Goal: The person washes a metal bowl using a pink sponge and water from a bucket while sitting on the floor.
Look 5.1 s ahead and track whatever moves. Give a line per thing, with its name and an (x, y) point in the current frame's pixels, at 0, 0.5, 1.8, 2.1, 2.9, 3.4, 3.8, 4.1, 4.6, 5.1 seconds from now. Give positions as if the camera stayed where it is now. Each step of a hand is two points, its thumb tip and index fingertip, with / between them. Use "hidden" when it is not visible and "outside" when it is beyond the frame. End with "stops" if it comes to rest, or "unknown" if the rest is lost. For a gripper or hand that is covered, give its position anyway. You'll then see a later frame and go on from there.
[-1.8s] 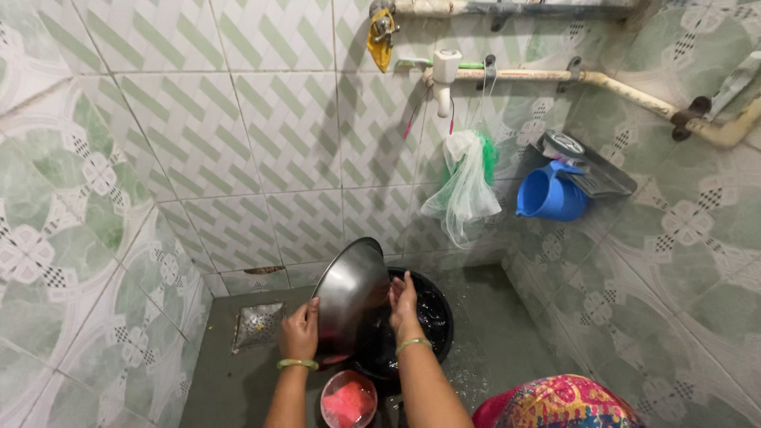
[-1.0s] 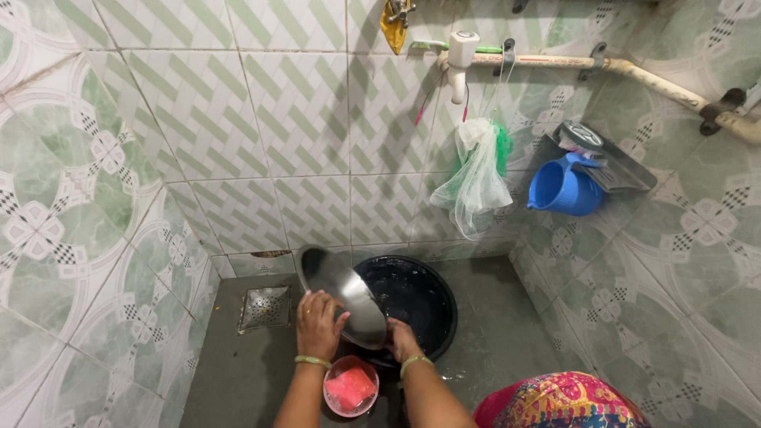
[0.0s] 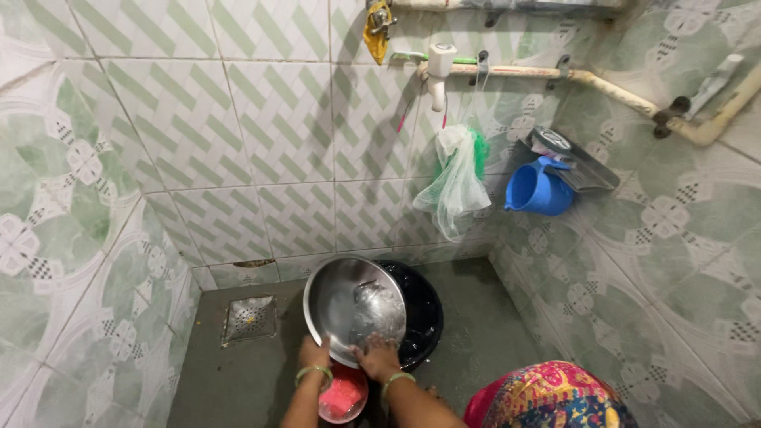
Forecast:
stainless steel bowl: (356, 310) (354, 314) (366, 328) (365, 341) (361, 346) (354, 352) (352, 358) (344, 361) (355, 372) (355, 354)
left hand: (330, 331)/(322, 336) (320, 329)/(310, 334) (340, 351)/(342, 361) (329, 350)/(332, 365) (321, 349)/(317, 362) (311, 357)/(298, 358) (301, 360)/(283, 360) (289, 354)/(272, 339) (300, 362)/(288, 338) (301, 345)/(289, 322)
right hand: (351, 347)/(368, 332) (343, 353)/(355, 345) (346, 372)/(346, 357) (361, 401)/(362, 392) (364, 402)/(357, 390) (350, 416)/(332, 387) outside/(317, 391) (312, 418)/(308, 395) (312, 393)/(315, 358) (318, 362)/(333, 336)

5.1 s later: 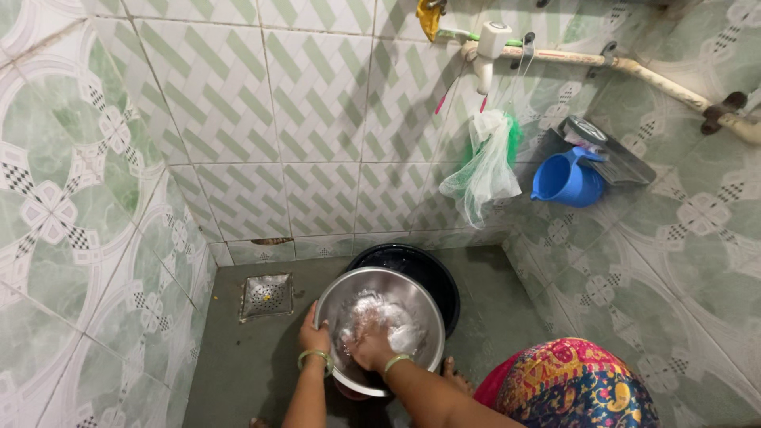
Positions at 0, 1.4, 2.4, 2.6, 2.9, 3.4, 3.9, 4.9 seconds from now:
left hand: (326, 320)/(315, 297) (328, 317)/(317, 296) (329, 316)/(317, 295) (329, 317)/(317, 295) (329, 317)/(317, 296) (331, 308)/(329, 305) stops
right hand: (345, 337)/(357, 312) (350, 325)/(361, 301) (343, 327)/(348, 298) (350, 321)/(365, 305) (353, 321)/(368, 294) (343, 332)/(347, 301) (373, 313)/(398, 292) (354, 333)/(362, 308)

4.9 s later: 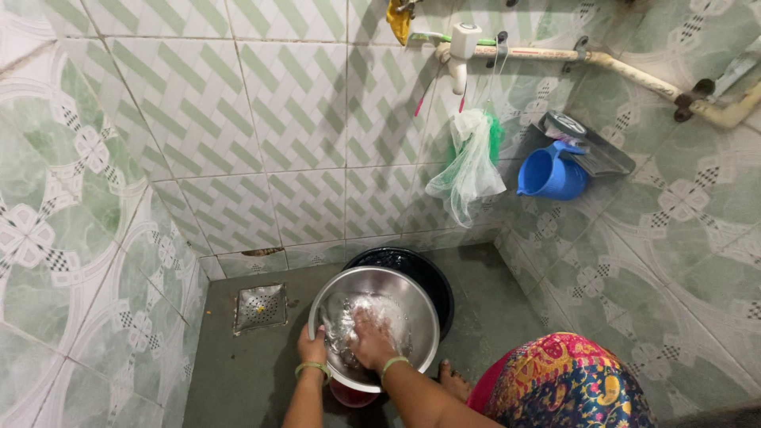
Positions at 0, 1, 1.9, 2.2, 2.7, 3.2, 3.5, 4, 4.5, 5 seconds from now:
right hand: (348, 341)/(356, 314) (354, 330)/(362, 311) (344, 340)/(349, 309) (351, 330)/(368, 302) (350, 330)/(365, 306) (349, 331)/(358, 302) (350, 322)/(364, 298) (355, 321)/(369, 298) stops

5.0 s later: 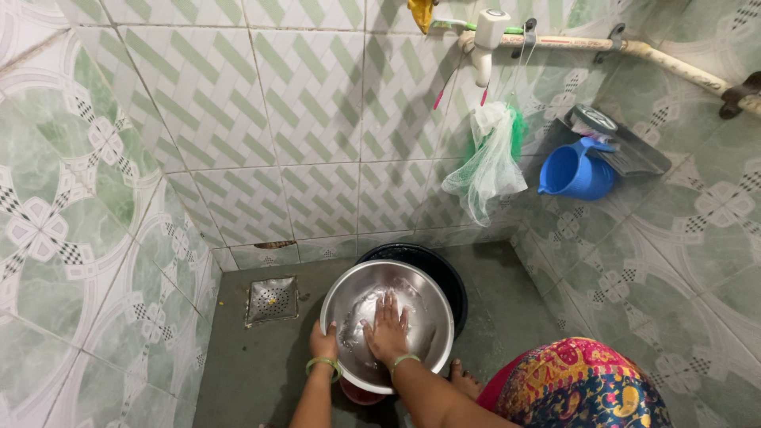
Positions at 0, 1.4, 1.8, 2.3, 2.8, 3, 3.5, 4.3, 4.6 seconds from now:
stainless steel bowl: (386, 326) (380, 323) (380, 316) (384, 305) (384, 306) (384, 306) (373, 316) (373, 328) (368, 328)
left hand: (335, 317)/(328, 309) (335, 319)/(316, 309) (347, 312)/(328, 299) (352, 298)/(338, 288) (349, 310)/(341, 292) (347, 316)/(337, 295) (336, 335)/(321, 312) (336, 350)/(319, 321) (331, 350)/(309, 330)
right hand: (364, 323)/(381, 298) (410, 312)/(427, 300) (404, 323)/(420, 307) (403, 314)/(434, 300) (402, 317)/(425, 299) (401, 318)/(422, 300) (340, 346)/(355, 328) (381, 394)/(364, 375) (372, 387)/(358, 374)

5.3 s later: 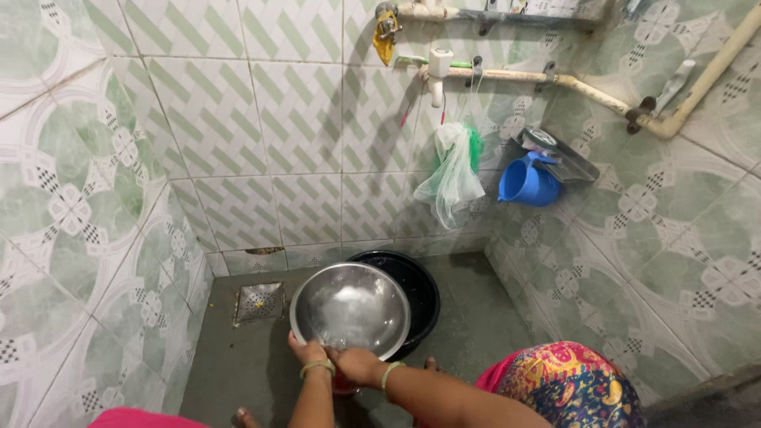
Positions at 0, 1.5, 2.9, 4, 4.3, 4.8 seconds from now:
left hand: (313, 336)/(290, 321) (305, 325)/(290, 300) (313, 320)/(300, 300) (318, 329)/(304, 315) (312, 323)/(296, 302) (315, 327)/(296, 313)
right hand: (333, 363)/(328, 350) (340, 365)/(324, 348) (350, 376)/(333, 347) (335, 366)/(325, 337) (352, 379)/(326, 346) (327, 367)/(322, 352)

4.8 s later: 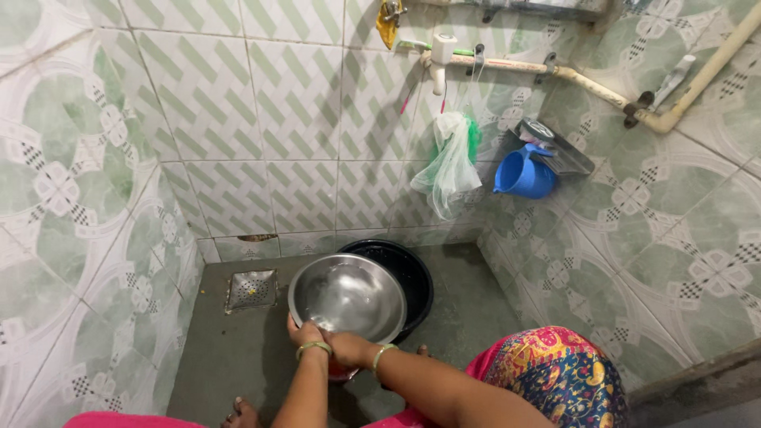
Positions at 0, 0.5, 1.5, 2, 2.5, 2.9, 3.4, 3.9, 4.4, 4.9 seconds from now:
left hand: (310, 318)/(291, 303) (307, 318)/(291, 299) (309, 319)/(294, 300) (302, 305)/(288, 291) (311, 310)/(306, 289) (333, 326)/(334, 307) (336, 334)/(341, 317) (338, 332)/(338, 329) (374, 362)/(364, 335) (374, 332)/(367, 326)
right hand: (322, 357)/(317, 342) (336, 359)/(316, 332) (331, 361)/(317, 333) (318, 342)/(316, 327) (366, 308)/(375, 286) (362, 292)/(369, 276) (331, 285)/(321, 291) (339, 289)/(328, 291) (397, 296)/(402, 297) (391, 306)/(395, 307)

